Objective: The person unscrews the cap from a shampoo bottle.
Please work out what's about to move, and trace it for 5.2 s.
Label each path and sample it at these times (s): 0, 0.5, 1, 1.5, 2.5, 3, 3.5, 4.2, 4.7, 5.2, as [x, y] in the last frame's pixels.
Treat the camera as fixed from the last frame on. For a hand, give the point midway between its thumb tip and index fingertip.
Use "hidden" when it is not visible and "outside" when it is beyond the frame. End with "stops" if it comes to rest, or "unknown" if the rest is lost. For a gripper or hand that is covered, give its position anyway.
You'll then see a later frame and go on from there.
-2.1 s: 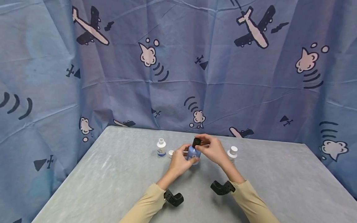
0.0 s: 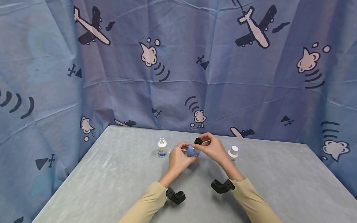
black bottle cap: [198, 142] [200, 145] [198, 145] [200, 145] [202, 146] [207, 144] [207, 147] [206, 150] [205, 155] [204, 157]
left hand: [201, 151] [203, 153] [203, 155] [202, 154] [202, 153] [202, 151] [202, 149] [200, 149] [198, 150] [193, 147]
right hand: [202, 141] [202, 144] [202, 145] [204, 145] [205, 147] [210, 145] [211, 146] [210, 151] [209, 155] [209, 157]

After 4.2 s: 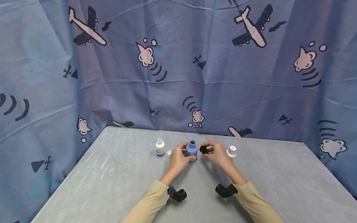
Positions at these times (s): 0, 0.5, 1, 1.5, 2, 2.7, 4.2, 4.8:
black bottle cap: [204, 150] [203, 155] stops
left hand: [198, 149] [196, 150] [191, 147] [203, 155] [219, 159] [229, 154] [237, 156] [236, 154]
right hand: [208, 151] [207, 155] [207, 157] [214, 155] [232, 155] [247, 147] [240, 151] [239, 150]

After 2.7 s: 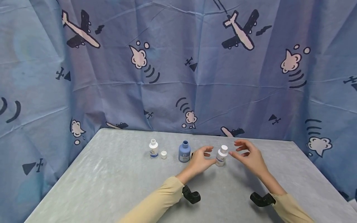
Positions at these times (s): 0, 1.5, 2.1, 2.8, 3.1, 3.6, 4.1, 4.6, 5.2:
left hand: [221, 153] [229, 155] [227, 153] [226, 153] [227, 154] [227, 156] stops
right hand: [237, 146] [231, 150] [230, 149] [228, 146] [229, 147] [228, 149] stops

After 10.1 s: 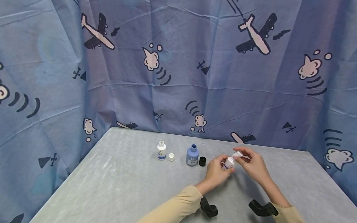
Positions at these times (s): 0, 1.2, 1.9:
white bottle cap: [238, 155] [246, 156] [241, 164]
left hand: [238, 162] [236, 159] [231, 160]
right hand: [239, 152] [248, 153] [244, 164]

